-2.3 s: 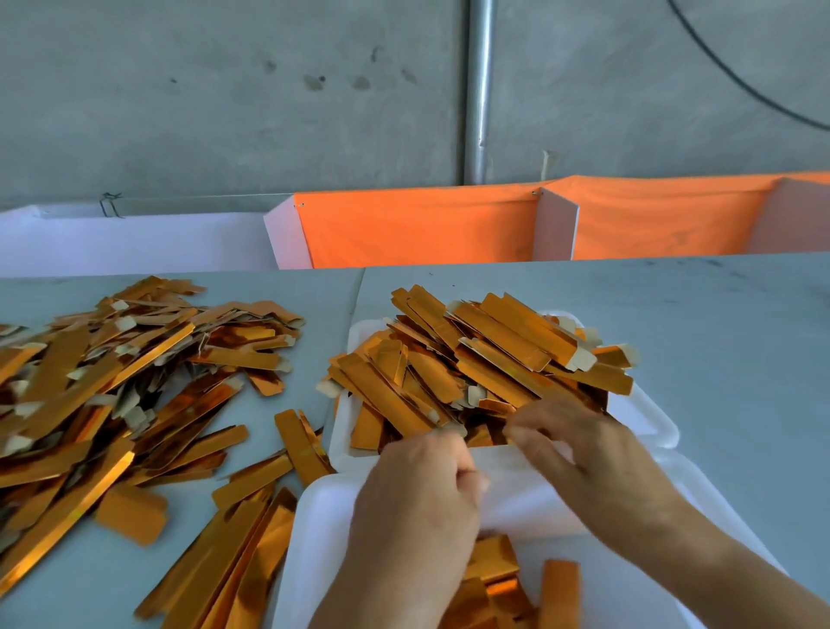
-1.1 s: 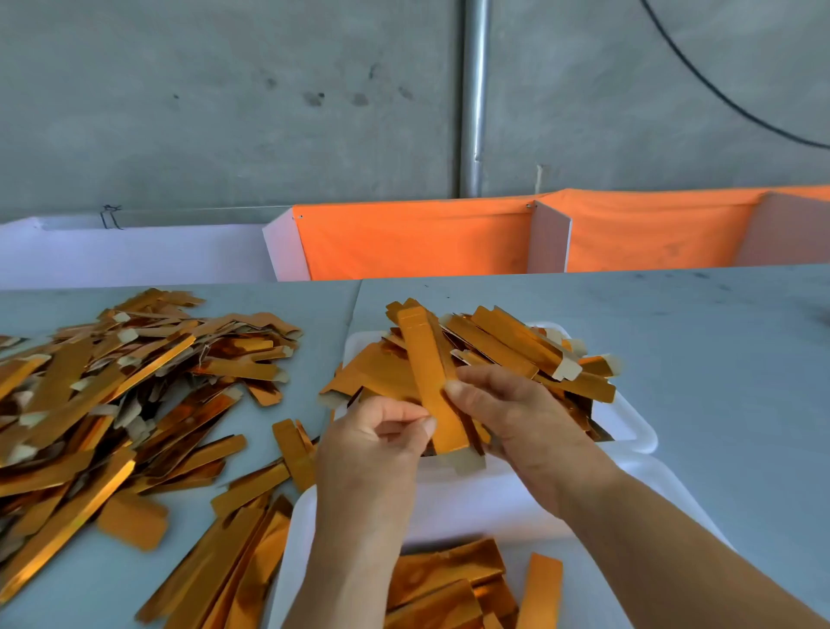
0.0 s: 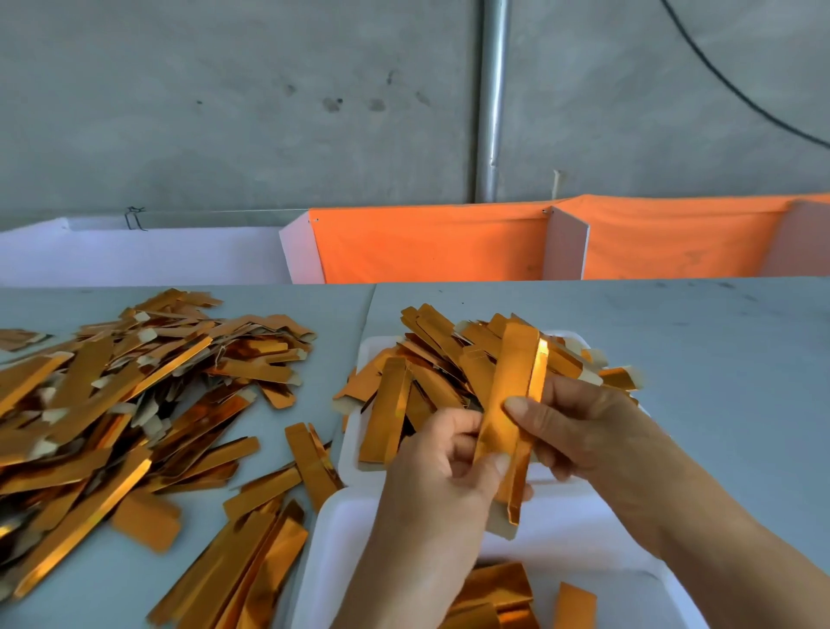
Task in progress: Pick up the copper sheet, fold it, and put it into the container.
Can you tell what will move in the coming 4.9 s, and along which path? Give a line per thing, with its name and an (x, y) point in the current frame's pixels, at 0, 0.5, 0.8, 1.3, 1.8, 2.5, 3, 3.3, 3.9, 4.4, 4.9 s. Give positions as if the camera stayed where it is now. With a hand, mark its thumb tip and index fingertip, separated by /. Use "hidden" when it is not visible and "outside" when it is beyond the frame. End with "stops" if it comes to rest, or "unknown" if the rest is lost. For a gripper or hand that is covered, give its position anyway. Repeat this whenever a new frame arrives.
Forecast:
copper foil sheet: (511, 418) (517, 407) (516, 399) (540, 417) (545, 421) (530, 420) (527, 444) (533, 439) (517, 435) (516, 440) (516, 447)
left hand: (511, 443)/(510, 414) (541, 435)/(480, 343) (529, 432)/(497, 352) (536, 452)/(514, 362) (524, 443)/(531, 386) (533, 439)/(550, 420) (540, 433)/(525, 363) (534, 527)/(524, 424) (545, 445)/(540, 394) (535, 450)/(539, 384) (534, 461)/(539, 384)
right hand: (507, 398)/(505, 430) (556, 394)/(539, 373) (553, 399)/(545, 382) (573, 443)/(546, 430) (575, 454)/(532, 428) (556, 405)/(551, 391) (551, 428)/(542, 437) (561, 410)/(556, 426) (575, 407)/(540, 409) (596, 443)/(550, 413) (545, 436)/(556, 437)

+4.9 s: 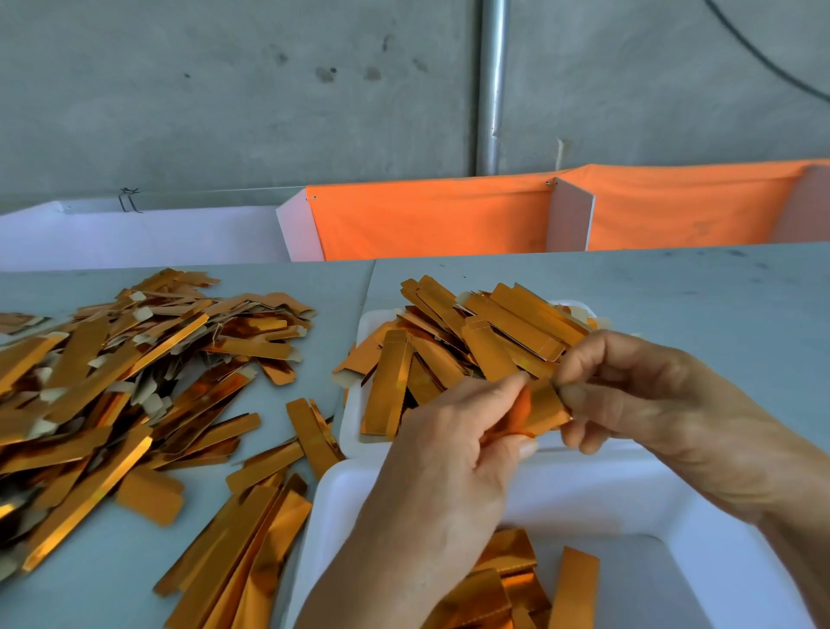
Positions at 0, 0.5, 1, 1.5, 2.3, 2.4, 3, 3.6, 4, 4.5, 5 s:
copper foil sheet: (521, 412) (519, 413) (521, 426) (523, 425) (519, 424) (517, 425) (521, 425) (509, 391) (501, 402) (515, 401) (527, 407)
left hand: (539, 428)/(544, 349) (542, 432)/(539, 393) (547, 435)/(552, 398) (543, 435)/(551, 401) (541, 436)/(560, 390) (541, 438)/(558, 392) (548, 441)/(558, 387) (510, 384)/(466, 301) (474, 380)/(498, 345) (512, 390)/(501, 320) (518, 393)/(514, 322)
right hand: (552, 401)/(563, 402) (590, 362)/(544, 384) (552, 435)/(542, 408) (558, 433)/(542, 403) (585, 414)/(537, 395) (585, 417)/(540, 395) (575, 390)/(558, 411) (524, 483)/(522, 440) (543, 395)/(523, 394) (531, 407)/(522, 382) (536, 418)/(534, 407)

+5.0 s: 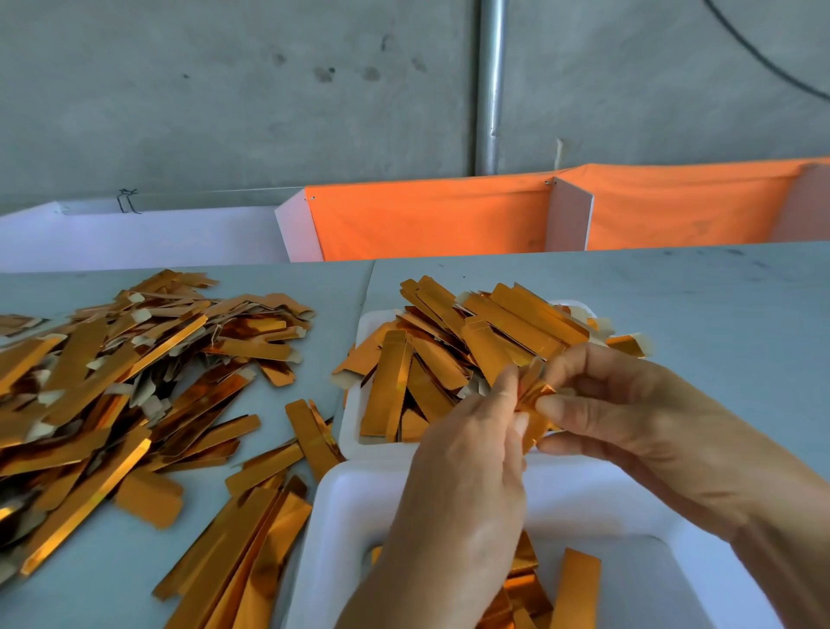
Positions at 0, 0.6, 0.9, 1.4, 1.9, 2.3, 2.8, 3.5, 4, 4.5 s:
copper foil sheet: (528, 409) (544, 439) (530, 420) (521, 421) (524, 441) (523, 437) (526, 441) (535, 432) (534, 438) (527, 571)
left hand: (519, 394)/(514, 324) (555, 412)/(554, 438) (580, 429)/(562, 381) (567, 434)/(557, 393) (572, 457)/(559, 391) (569, 448)/(557, 403) (572, 452)/(557, 390) (561, 451)/(552, 370) (555, 450)/(554, 407) (532, 437)/(509, 385)
right hand: (537, 420)/(535, 409) (540, 428)/(544, 433) (560, 390)/(542, 408) (553, 410)/(557, 402) (537, 439)/(550, 430) (566, 437)/(535, 417) (542, 448)/(542, 418) (563, 418)/(551, 417) (532, 415)/(536, 434) (508, 398)/(488, 409)

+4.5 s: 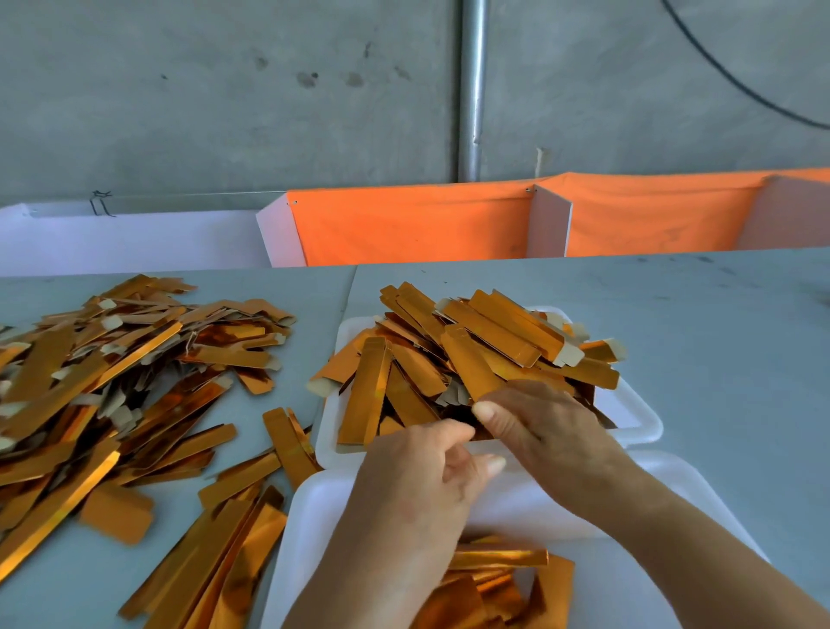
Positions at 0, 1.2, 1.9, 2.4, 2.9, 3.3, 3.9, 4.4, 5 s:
copper foil sheet: (473, 366) (471, 405) (491, 416) (495, 418) (497, 426) (496, 425) (509, 449) (521, 460) (509, 433)
left hand: (505, 443)/(484, 391) (445, 394)/(454, 360) (512, 423)/(476, 330) (510, 427)/(494, 368) (507, 432)/(489, 380) (505, 428)/(501, 404) (495, 436)/(513, 432) (523, 406)/(520, 418) (553, 445)/(526, 413)
right hand: (483, 404)/(465, 414) (497, 377)/(506, 349) (520, 407)/(509, 397) (524, 414)/(510, 405) (508, 424)/(506, 422) (507, 422)/(491, 427) (518, 424)/(510, 382) (526, 411)/(522, 411) (532, 384)/(513, 397)

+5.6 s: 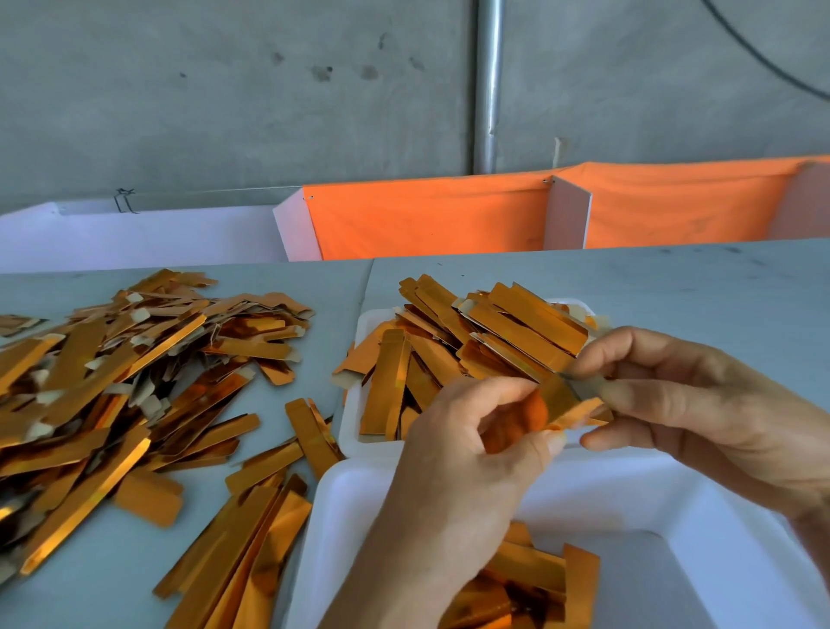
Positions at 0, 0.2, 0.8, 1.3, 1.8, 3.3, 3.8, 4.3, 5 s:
copper foil sheet: (529, 415) (528, 419) (525, 423) (524, 433) (518, 432) (516, 426) (528, 419) (523, 422) (507, 439)
left hand: (572, 430)/(560, 388) (572, 432)/(568, 397) (562, 446)/(559, 387) (553, 449)/(559, 388) (546, 448)/(556, 389) (534, 437)/(546, 372) (551, 438)/(557, 383) (548, 433)/(571, 388) (516, 423)/(518, 389)
right hand: (623, 411)/(569, 382) (610, 423)/(565, 390) (587, 429)/(562, 407) (568, 424)/(556, 411) (566, 436)/(543, 405) (545, 412)/(543, 410) (566, 400)/(552, 402) (562, 375)/(502, 424) (567, 359)/(531, 351)

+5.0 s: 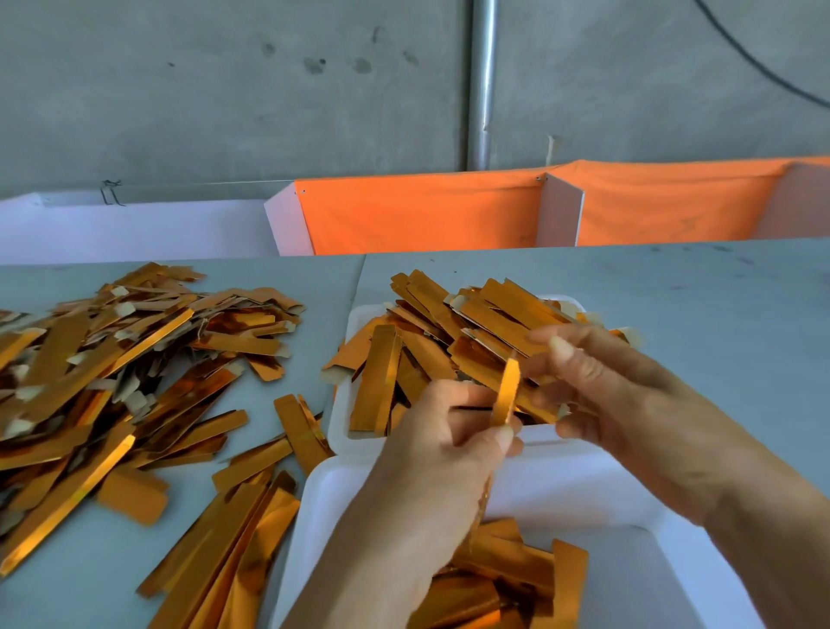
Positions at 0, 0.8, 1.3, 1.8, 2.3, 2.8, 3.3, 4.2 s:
copper foil sheet: (497, 434) (514, 411) (510, 405) (519, 423) (517, 415) (522, 426) (517, 421) (530, 417)
left hand: (506, 418)/(508, 384) (549, 418)/(544, 391) (544, 415)/(543, 352) (552, 431)/(557, 364) (554, 428)/(559, 360) (555, 432)/(566, 368) (548, 430)/(542, 400) (549, 429)/(561, 407)
right hand: (557, 354)/(521, 346) (554, 400)/(534, 384) (599, 422)/(544, 380) (541, 421)/(556, 416) (590, 396)/(560, 393) (550, 429)/(549, 411) (560, 418)/(554, 406) (581, 404)/(545, 395)

